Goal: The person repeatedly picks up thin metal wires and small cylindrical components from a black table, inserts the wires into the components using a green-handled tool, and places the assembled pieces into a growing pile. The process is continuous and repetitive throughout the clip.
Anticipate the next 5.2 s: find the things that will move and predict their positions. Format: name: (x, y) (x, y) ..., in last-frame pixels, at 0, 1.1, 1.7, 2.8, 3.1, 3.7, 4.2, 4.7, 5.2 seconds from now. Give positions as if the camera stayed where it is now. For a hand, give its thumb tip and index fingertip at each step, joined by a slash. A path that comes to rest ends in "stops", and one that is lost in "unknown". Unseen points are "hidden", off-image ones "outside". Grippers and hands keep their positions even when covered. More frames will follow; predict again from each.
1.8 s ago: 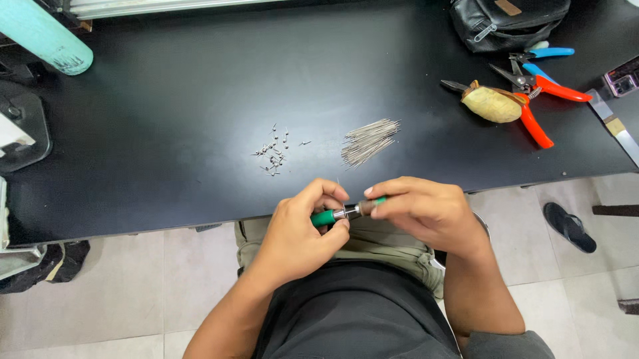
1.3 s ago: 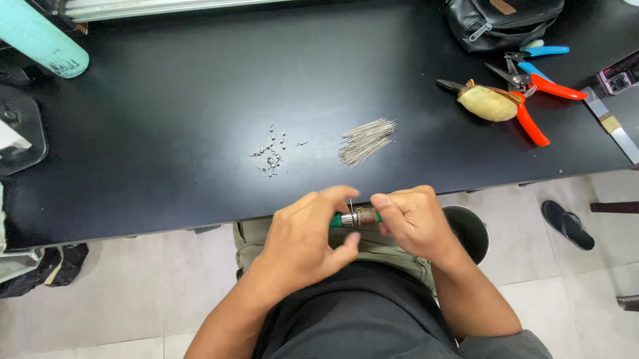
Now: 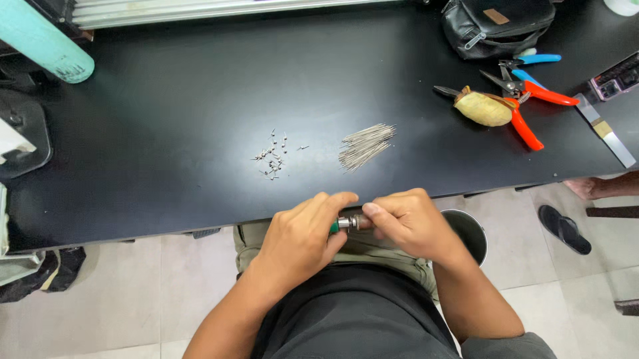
green-handled tool with thin metal tip: (335, 226) (264, 208) (329, 234) (322, 228) (322, 220) (335, 227) (333, 229) (345, 223) (333, 225)
green winding tool with cylindrical metal head: (363, 221) hidden hidden (378, 184) (370, 211) (364, 224) (361, 223) stops
thin metal wire: hidden hidden hidden (343, 200) (333, 193) (350, 208) (347, 214) (351, 222) (349, 220)
left hand: (337, 222)/(354, 196) (293, 193)/(281, 176) (351, 234)/(357, 219) (342, 235)/(347, 213) (340, 227)/(339, 208) (345, 232)/(339, 217) (335, 226)/(352, 205) (331, 220)/(348, 214) (337, 222)/(352, 187)
right hand: (368, 206)/(374, 233) (380, 164)/(383, 159) (374, 164)/(378, 163) (380, 195)/(366, 172) (372, 217)/(368, 211) (374, 213)/(375, 229) (370, 214)/(370, 230) (364, 208)/(369, 232) (365, 213)/(359, 226)

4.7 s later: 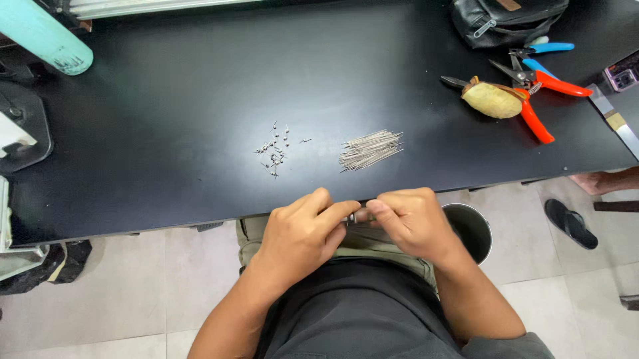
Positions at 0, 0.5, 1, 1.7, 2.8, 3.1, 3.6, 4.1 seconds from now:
green-handled tool with thin metal tip: (347, 218) (336, 220) (259, 180) (328, 228) (326, 225) (338, 221) (343, 222) (343, 221)
thin metal wire: (354, 217) (352, 215) (301, 164) hidden hidden hidden hidden hidden
thin metal wire: hidden hidden hidden (362, 217) (348, 202) (354, 218) (351, 220) (348, 222)
left hand: (334, 215)/(351, 209) (339, 217)/(355, 181) (287, 176)/(268, 149) (345, 233)/(358, 209) (343, 232)/(347, 213) (348, 225)/(352, 205) (334, 219)/(350, 211) (333, 218)/(343, 219)
right hand: (367, 204)/(372, 227) (368, 208)/(362, 221) (390, 161)/(386, 150) (371, 197)/(373, 203) (369, 222)/(370, 235) (375, 196)/(384, 233) (371, 200)/(380, 229) (367, 219)/(359, 208)

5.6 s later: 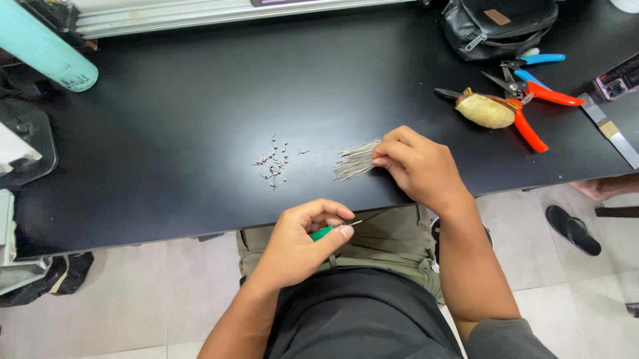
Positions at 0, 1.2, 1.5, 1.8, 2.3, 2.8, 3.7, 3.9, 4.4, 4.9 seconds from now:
green-handled tool with thin metal tip: (323, 233) (323, 228) (322, 226) (328, 233) (327, 233) (332, 232) (279, 198) (252, 190) (296, 220) (332, 246)
green winding tool with cylindrical metal head: hidden (373, 211) (365, 215) (360, 227) (355, 224) (358, 227) hidden hidden hidden hidden
thin metal wire: hidden (336, 200) (336, 198) (352, 250) (343, 225) (348, 228) hidden hidden hidden hidden
left hand: (348, 229)/(351, 215) (342, 233)/(341, 213) (341, 232)/(340, 211) (342, 237)/(342, 220) (332, 231)/(347, 206) (333, 229)/(352, 209) (301, 196)/(288, 164) (280, 179)/(259, 164) (326, 217)/(321, 195) (350, 251)/(365, 236)
right hand: (376, 156)/(381, 159) (373, 219)/(371, 211) (373, 219)/(370, 219) (369, 230)/(366, 222) (364, 225)/(361, 223) (364, 216)/(365, 237) (400, 162)/(389, 144) (381, 163)/(378, 155) (384, 152)/(384, 159) (374, 206)/(374, 215)

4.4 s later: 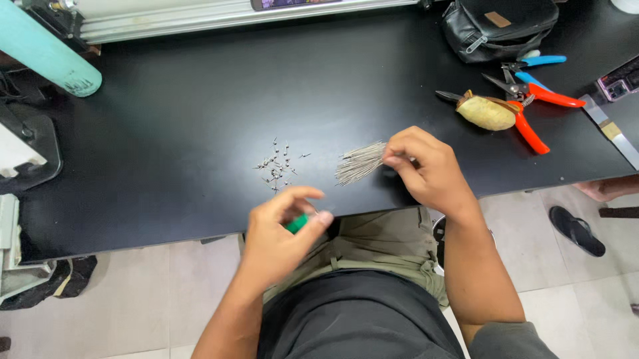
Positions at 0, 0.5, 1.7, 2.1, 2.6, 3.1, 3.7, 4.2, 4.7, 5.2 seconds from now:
green-handled tool with thin metal tip: (298, 222) (333, 249) (330, 233) (337, 236) (333, 235) (336, 237) (264, 196) (316, 233) (334, 242) (326, 228)
green winding tool with cylindrical metal head: hidden hidden (359, 228) (355, 230) (360, 229) (363, 232) hidden hidden hidden (376, 217)
thin metal wire: hidden (367, 229) (353, 240) (347, 242) (352, 230) (354, 233) hidden hidden hidden hidden
thin metal wire: hidden hidden hidden hidden hidden hidden hidden hidden (361, 230) (340, 211)
left hand: (327, 219)/(322, 198) (351, 253)/(366, 239) (342, 239)/(341, 219) (336, 233)/(343, 232) (337, 235)/(354, 210) (338, 233)/(356, 207) (289, 191)/(268, 169) (343, 233)/(346, 217) (354, 246)/(365, 232) (344, 235)/(343, 213)
right hand: (385, 154)/(385, 161) (375, 208)/(374, 217) (369, 225)/(370, 226) (366, 242)/(360, 233) (367, 231)/(364, 224) (368, 219)/(373, 244) (392, 168)/(384, 154) (376, 166)/(379, 171) (363, 222)/(367, 230) (375, 224)/(373, 216)

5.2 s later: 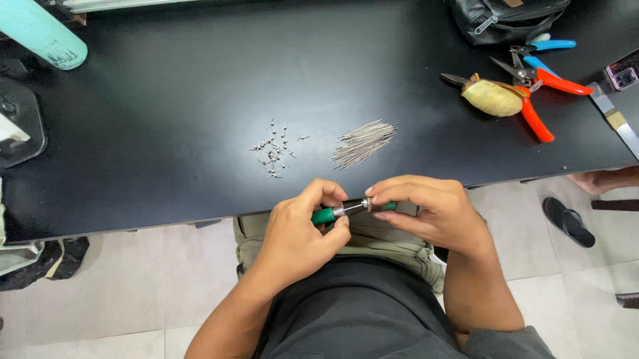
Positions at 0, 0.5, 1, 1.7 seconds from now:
green-handled tool with thin metal tip: (324, 215) (335, 220) (332, 221) (337, 221)
green winding tool with cylindrical metal head: (376, 204) (364, 216) stops
thin metal wire: (339, 197) (354, 204) (349, 207) (349, 221)
left hand: (343, 222)/(342, 200) (345, 224)/(346, 210) (338, 217)/(354, 195) (336, 220)/(349, 215)
right hand: (376, 212)/(374, 204) (371, 208)/(377, 222) (366, 207)/(363, 217) (364, 224)/(359, 213)

